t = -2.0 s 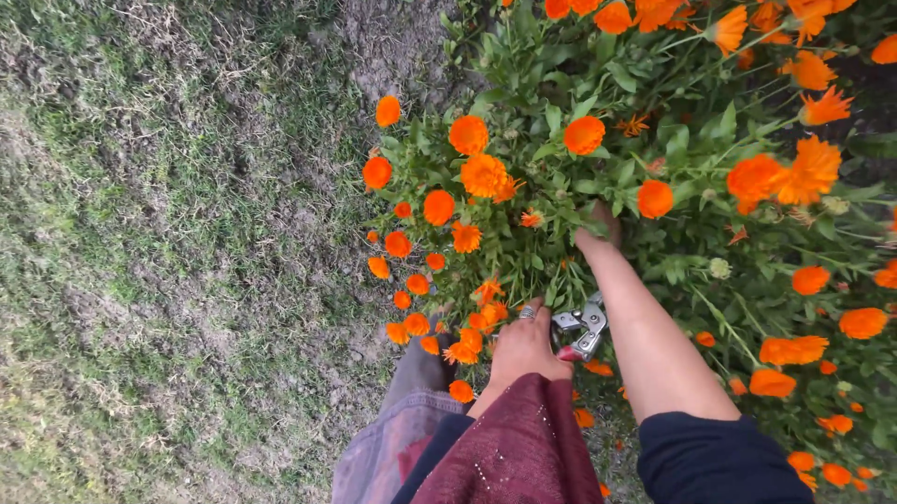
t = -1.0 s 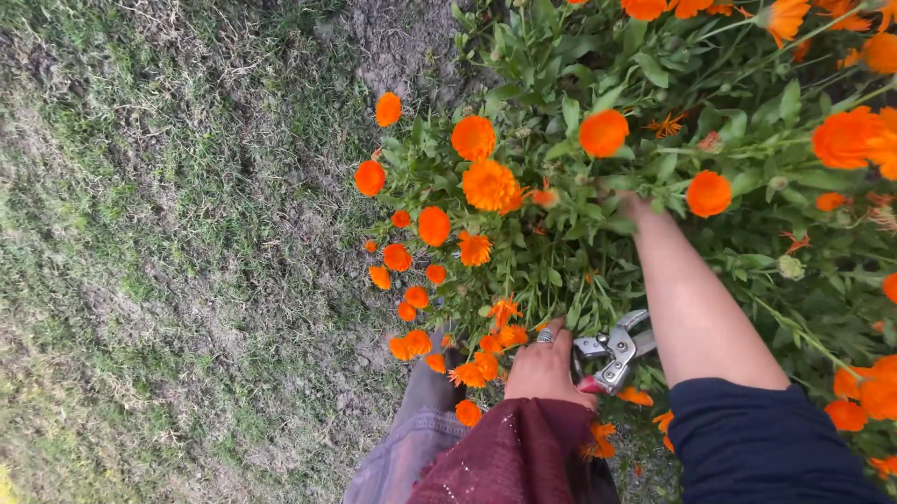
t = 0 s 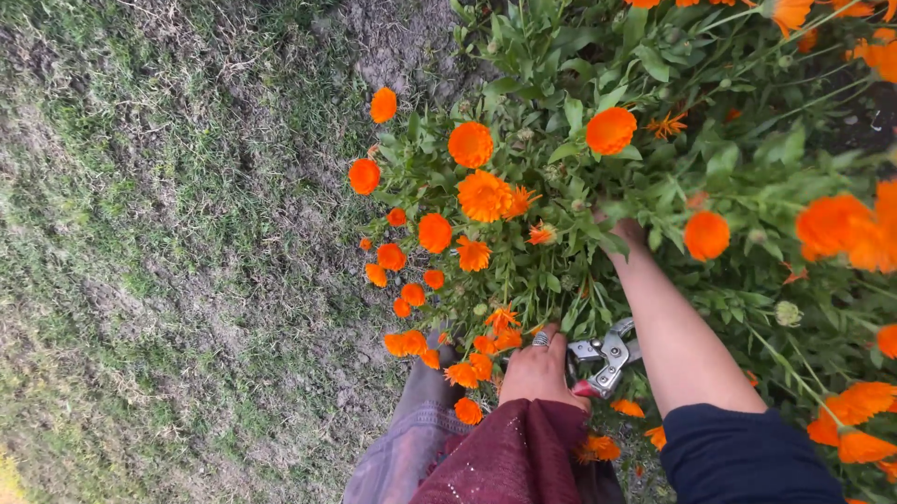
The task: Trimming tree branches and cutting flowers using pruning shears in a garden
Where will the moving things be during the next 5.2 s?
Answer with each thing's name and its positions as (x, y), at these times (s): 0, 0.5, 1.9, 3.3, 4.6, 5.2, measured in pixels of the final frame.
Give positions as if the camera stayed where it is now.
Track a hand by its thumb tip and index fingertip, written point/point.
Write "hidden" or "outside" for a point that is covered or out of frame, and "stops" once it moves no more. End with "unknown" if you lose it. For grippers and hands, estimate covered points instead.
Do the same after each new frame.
red-handled pruning shears: (607, 361) (605, 347) outside outside outside outside
long green grass stalks: hidden (594, 219) outside outside outside outside
left hand: (576, 395)/(562, 354) (578, 384)/(560, 335) outside outside outside outside
right hand: (581, 211)/(596, 210) (599, 250)/(601, 259) outside outside outside outside

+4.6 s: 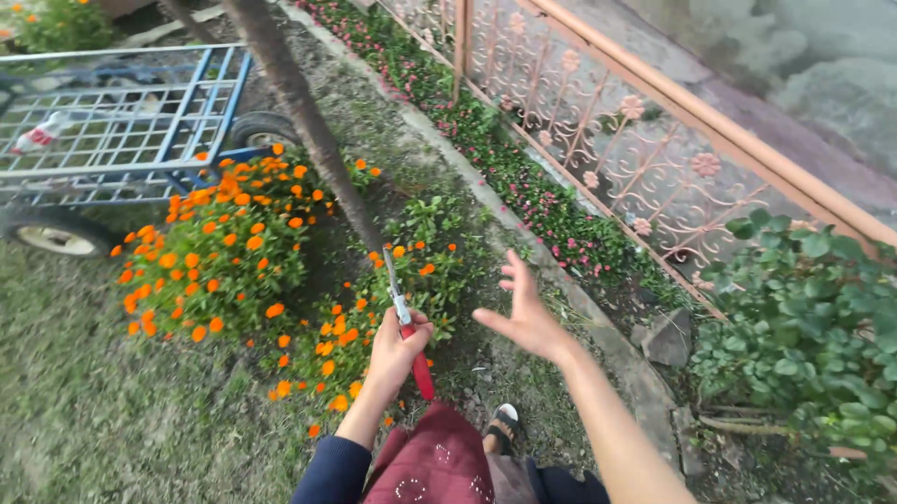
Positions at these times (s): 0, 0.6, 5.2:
red-handled pruning shears: (404, 316) (234, 417) outside
left hand: (430, 328)/(418, 318) (282, 404)/(268, 397) unknown
right hand: (474, 314)/(509, 253) (261, 460)/(231, 393) outside

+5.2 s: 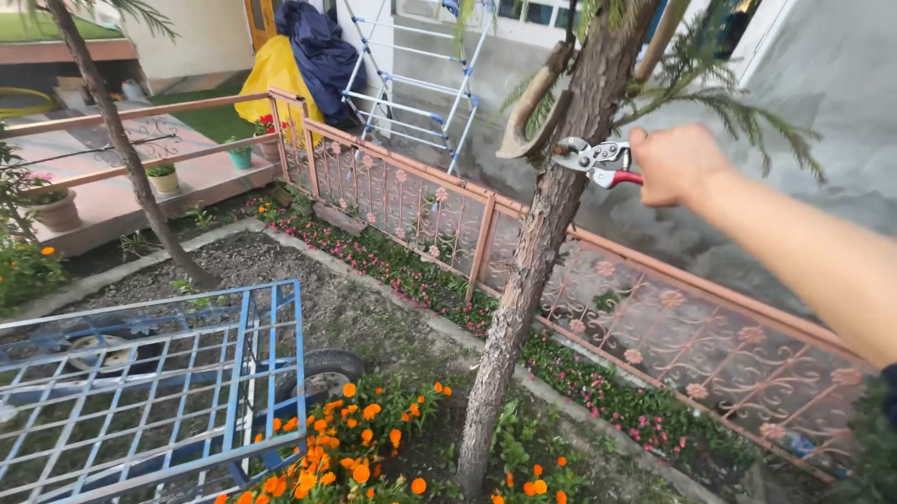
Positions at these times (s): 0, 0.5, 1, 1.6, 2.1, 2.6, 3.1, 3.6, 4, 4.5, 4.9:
red-handled pruning shears: (605, 162) (612, 192) (569, 208) (563, 203) (560, 199) (559, 200) (577, 190) (566, 202) (557, 202) (589, 182) (564, 214)
right hand: (642, 182)/(650, 152) (622, 215)/(650, 191) (563, 244)/(607, 222) (556, 253)/(575, 234) (569, 258)/(554, 262) (555, 245)/(550, 263) (593, 216)/(616, 238) (573, 244)/(576, 262) (546, 243)/(543, 264) (625, 211)/(647, 221) (559, 263)/(547, 284)

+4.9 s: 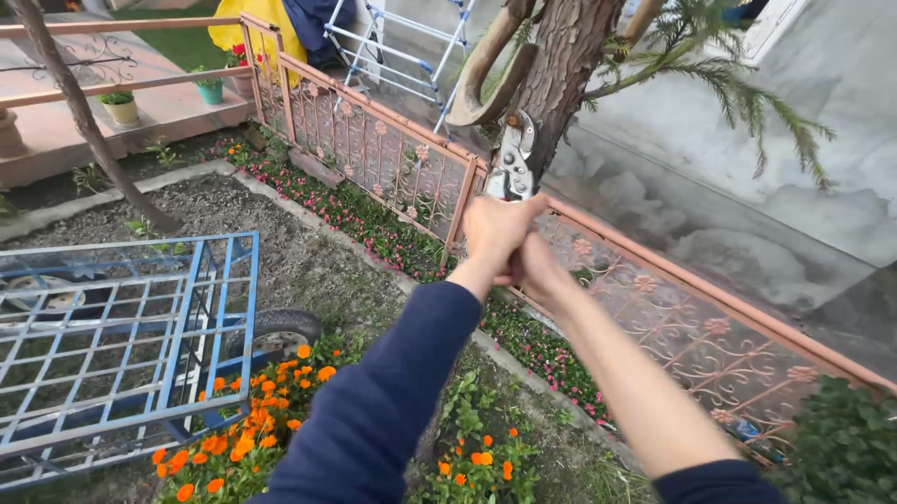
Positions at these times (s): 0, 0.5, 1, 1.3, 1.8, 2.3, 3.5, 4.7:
red-handled pruning shears: (513, 176) (532, 156) (536, 158) (498, 164) (506, 159) (526, 156) (517, 161) (511, 154)
left hand: (550, 202)/(513, 213) (591, 170)/(555, 192) (588, 178)/(543, 197) (523, 199)/(499, 206) (551, 191)/(522, 207) (528, 181)/(524, 193) (508, 200)/(518, 214) (554, 177)/(509, 198)
right hand: (507, 229)/(493, 250) (553, 207)/(553, 221) (566, 201)/(548, 228) (492, 209)/(471, 234) (503, 206)/(488, 228) (535, 198)/(507, 228) (549, 179)/(572, 212) (521, 222)/(507, 229)

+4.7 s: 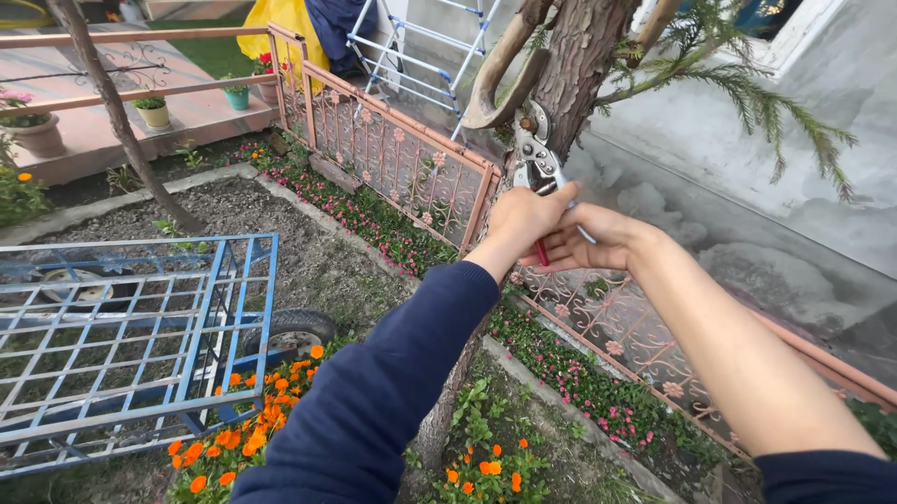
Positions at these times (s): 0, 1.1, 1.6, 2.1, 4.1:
red-handled pruning shears: (537, 165) (546, 160) (531, 165) (524, 171) (598, 132)
left hand: (579, 189)/(533, 208) (595, 178)/(557, 198) (553, 209)/(516, 205) (549, 208)/(515, 212) (664, 129)/(617, 168)
right hand: (545, 232)/(530, 239) (556, 222)/(578, 225) (516, 220)/(517, 235) (504, 226)/(500, 237) (655, 156)/(661, 148)

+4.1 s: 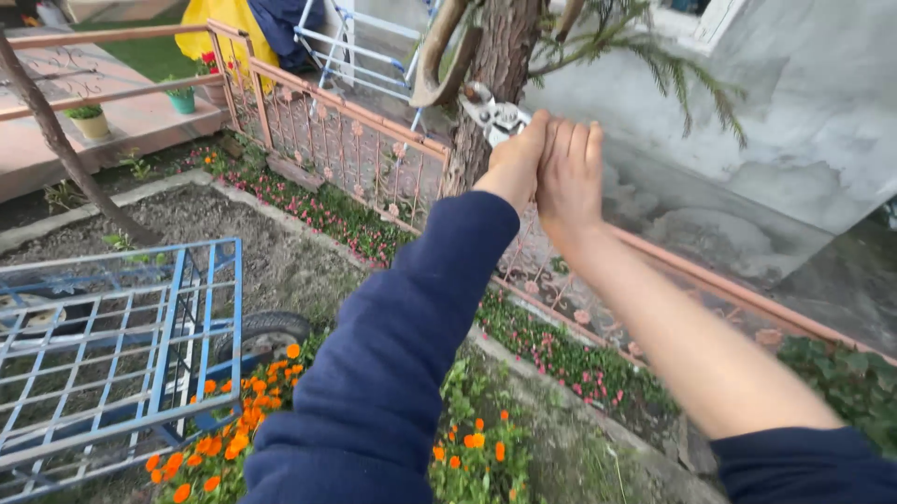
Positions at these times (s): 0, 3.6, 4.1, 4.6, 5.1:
red-handled pruning shears: (502, 120) (550, 128) (531, 148) (525, 260) (539, 369)
right hand: (550, 141)/(556, 133) (590, 147)/(598, 141) (570, 166)/(574, 164) (525, 306)/(531, 300) (539, 415)/(516, 411)

